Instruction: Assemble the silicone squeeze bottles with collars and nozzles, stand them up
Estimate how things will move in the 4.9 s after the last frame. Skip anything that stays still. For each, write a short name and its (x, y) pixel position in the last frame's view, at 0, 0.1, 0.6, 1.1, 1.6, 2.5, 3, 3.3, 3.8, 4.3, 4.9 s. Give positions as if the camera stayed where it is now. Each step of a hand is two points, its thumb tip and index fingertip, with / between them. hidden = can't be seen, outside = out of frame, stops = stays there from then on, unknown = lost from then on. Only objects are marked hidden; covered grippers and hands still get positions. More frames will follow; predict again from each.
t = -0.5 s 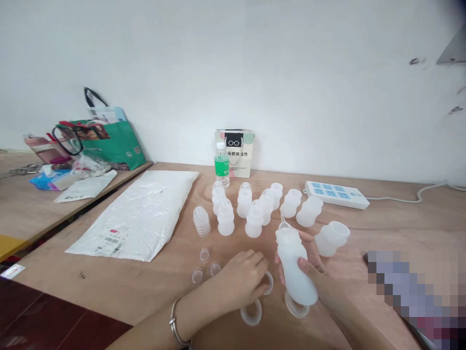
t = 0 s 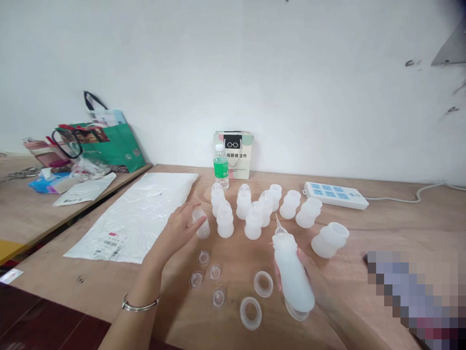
white squeeze bottle with collar and nozzle: (293, 272) (290, 274) (283, 279) (281, 284) (261, 260) (244, 230) (247, 224) stops
clear dome cap: (199, 215) (199, 216) (255, 231) (262, 244) (246, 231) (244, 214) (247, 220) stops
translucent collar ring: (263, 284) (263, 284) (263, 284) (263, 284) (263, 284) (263, 284) (263, 284) (262, 279) (265, 264) (257, 254) (251, 248)
clear pointed nozzle: (218, 297) (218, 297) (218, 297) (218, 297) (218, 297) (218, 297) (218, 297) (232, 284) (260, 256) (255, 253) (251, 248)
left hand: (203, 214)/(203, 205) (203, 215)/(203, 208) (257, 234)/(256, 220) (266, 253)/(268, 233) (259, 257)/(252, 216) (253, 240)/(242, 207) (229, 303)/(229, 286) (220, 301)/(228, 298) (252, 263)/(262, 257) (254, 269)/(256, 252) (254, 261)/(252, 244)
right hand: (295, 245)/(279, 258) (291, 247)/(276, 255) (282, 261)/(269, 252) (281, 264)/(273, 257) (282, 265)/(277, 243) (276, 255)/(272, 248) (263, 291)/(255, 273) (265, 291)/(254, 276) (274, 258)/(263, 251) (269, 249)/(258, 247) (254, 250)/(256, 250)

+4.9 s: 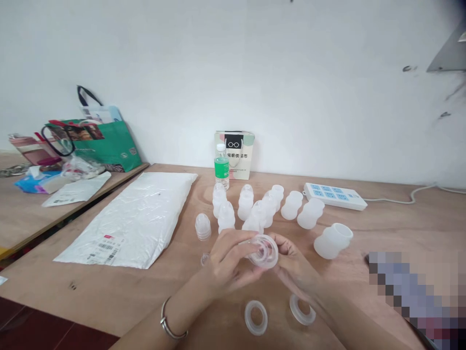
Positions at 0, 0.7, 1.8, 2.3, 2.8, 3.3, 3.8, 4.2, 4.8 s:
translucent collar ring: (264, 251) (255, 252) (243, 245) (239, 236) (247, 245) (261, 249) (258, 254) (264, 251) (263, 254)
clear pointed nozzle: (263, 251) (257, 253) (253, 242) (241, 233) (235, 244) (245, 249) (250, 250) (257, 247) (258, 249)
white silicone squeeze bottle: (333, 241) (333, 241) (333, 241) (331, 234) (268, 259) (280, 262) (275, 280) (280, 282) (281, 284)
left hand: (264, 264)/(264, 246) (260, 260)/(258, 243) (249, 257)/(255, 231) (243, 249)/(239, 223) (253, 270)/(238, 240) (269, 279)/(253, 244) (253, 289)/(254, 225) (258, 280)/(247, 223) (246, 260)/(244, 222)
right hand: (265, 253)/(265, 252) (264, 246)/(265, 254) (335, 246)/(363, 241) (315, 238)/(327, 232) (271, 270)/(264, 239) (279, 271)/(280, 245) (289, 294)/(257, 273) (294, 294)/(260, 276) (289, 294)/(258, 274)

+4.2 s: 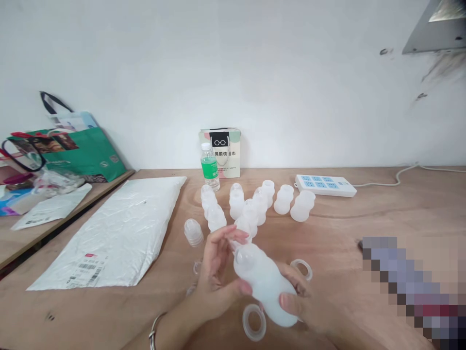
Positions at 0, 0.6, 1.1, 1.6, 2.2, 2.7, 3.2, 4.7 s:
translucent collar ring: (248, 262) (243, 265) (237, 263) (239, 257) (240, 256) (261, 240) (259, 249) (297, 209)
clear pointed nozzle: (242, 255) (245, 256) (239, 257) (238, 251) (240, 251) (263, 229) (252, 235) (303, 202)
white silicone squeeze bottle: (271, 289) (269, 292) (270, 303) (269, 294) (265, 285) (274, 272) (276, 281) (284, 224)
clear dome cap: (191, 228) (191, 228) (191, 228) (191, 228) (191, 228) (190, 229) (186, 213) (304, 202)
left hand: (246, 292)/(232, 228) (231, 271)/(229, 227) (235, 278)/(236, 230) (236, 274)/(241, 234) (232, 251)/(244, 246) (193, 238)/(191, 231) (187, 217)/(184, 201) (203, 240)/(212, 223)
right hand: (285, 302)/(251, 283) (280, 303)/(248, 282) (276, 290)/(245, 294) (274, 291)/(249, 292) (264, 298)/(249, 264) (280, 279)/(259, 256) (275, 283)/(258, 252) (277, 226)/(285, 220)

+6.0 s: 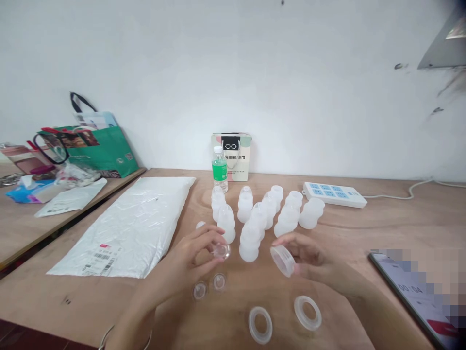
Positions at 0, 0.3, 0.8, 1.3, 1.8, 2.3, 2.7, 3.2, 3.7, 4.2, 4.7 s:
translucent collar ring: (282, 260) (264, 229) (262, 230) (254, 235) (272, 249) (270, 260) (267, 265) (268, 281) (264, 275) (265, 273) (268, 267)
clear pointed nozzle: (221, 251) (253, 231) (256, 231) (252, 235) (272, 251) (270, 258) (267, 263) (268, 279) (265, 272) (267, 270) (280, 258)
left hand: (219, 258)/(226, 251) (251, 254)/(260, 234) (271, 244)/(257, 231) (263, 246)/(253, 236) (283, 263)/(279, 249) (279, 279)/(278, 245) (273, 277)/(274, 251) (276, 288)/(275, 274) (271, 279)/(272, 268) (274, 281)/(274, 264) (273, 279)/(273, 255)
right hand: (292, 270)/(277, 250) (276, 233)/(260, 213) (273, 231)/(257, 213) (265, 236)/(254, 224) (272, 253)/(267, 247) (268, 256)/(269, 259) (269, 265)/(270, 268) (266, 269)/(270, 276) (267, 265)/(270, 272) (276, 266)/(265, 251) (304, 216)/(315, 210)

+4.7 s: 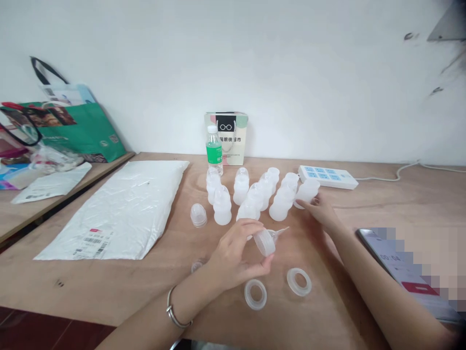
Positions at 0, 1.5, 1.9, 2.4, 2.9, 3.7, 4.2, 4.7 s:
translucent collar ring: (264, 242) (250, 236) (250, 234) (248, 226) (245, 221) stops
clear pointed nozzle: (277, 233) (241, 231) (240, 231) (239, 221) (236, 217) stops
white silicone squeeze bottle: (307, 193) (278, 249) (280, 245) (285, 248) (278, 238) (277, 244) (272, 255) (281, 254)
left hand: (269, 253)/(271, 231) (266, 251)/(251, 228) (258, 248)/(250, 222) (251, 234)/(253, 214) (245, 225)/(247, 209) (246, 227)/(248, 211) (242, 222)/(253, 214) (247, 226)/(256, 218)
right hand: (299, 196)/(309, 190) (270, 261)/(276, 236) (275, 252)/(283, 230) (310, 237)/(281, 233) (296, 257)/(284, 228) (281, 261)/(285, 226) (279, 272)/(284, 232) (295, 240)/(269, 263)

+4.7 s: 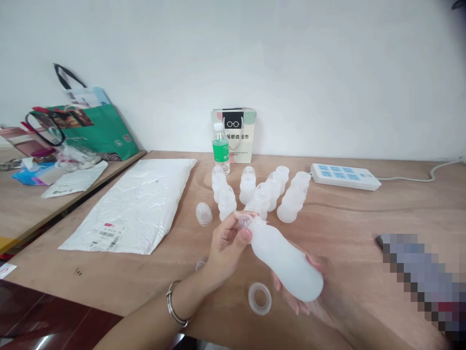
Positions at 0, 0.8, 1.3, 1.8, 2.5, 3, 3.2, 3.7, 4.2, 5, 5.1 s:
translucent collar ring: (250, 226) (275, 238) (253, 236) (264, 244) (207, 221) (218, 211) stops
clear pointed nozzle: (242, 219) (270, 233) (242, 234) hidden hidden hidden hidden hidden hidden hidden hidden
white silicone squeeze bottle: (287, 262) (298, 256) (287, 252) (292, 255) (216, 230) (222, 223) stops
clear dome cap: (203, 211) (203, 211) (239, 240) (256, 244) (203, 217) (216, 205) stops
translucent collar ring: (259, 298) (259, 298) (259, 298) (259, 298) (259, 298) (259, 298) (259, 298) (260, 298) (280, 231) (277, 254) (276, 250)
clear pointed nozzle: hidden (221, 261) (221, 261) (221, 261) (221, 261) (221, 261) (225, 257) (237, 244) (253, 228) (274, 259) (273, 255)
left hand: (249, 230)/(261, 221) (207, 210)/(208, 200) (256, 268)/(258, 223) (270, 265)/(274, 229) (212, 229)/(206, 198) (222, 223)/(208, 194) (244, 272)/(242, 257) (214, 266)/(228, 258) (232, 233)/(254, 232) (276, 273)/(272, 275) (273, 270)/(271, 271)
right hand: (303, 247)/(274, 268) (326, 270)/(295, 242) (312, 267)/(292, 239) (307, 259)/(296, 241) (307, 230)/(302, 228) (299, 230)/(296, 231) (292, 232)/(291, 240) (262, 336)/(252, 296) (294, 233)/(273, 216) (289, 254)/(273, 246) (293, 248)/(274, 243)

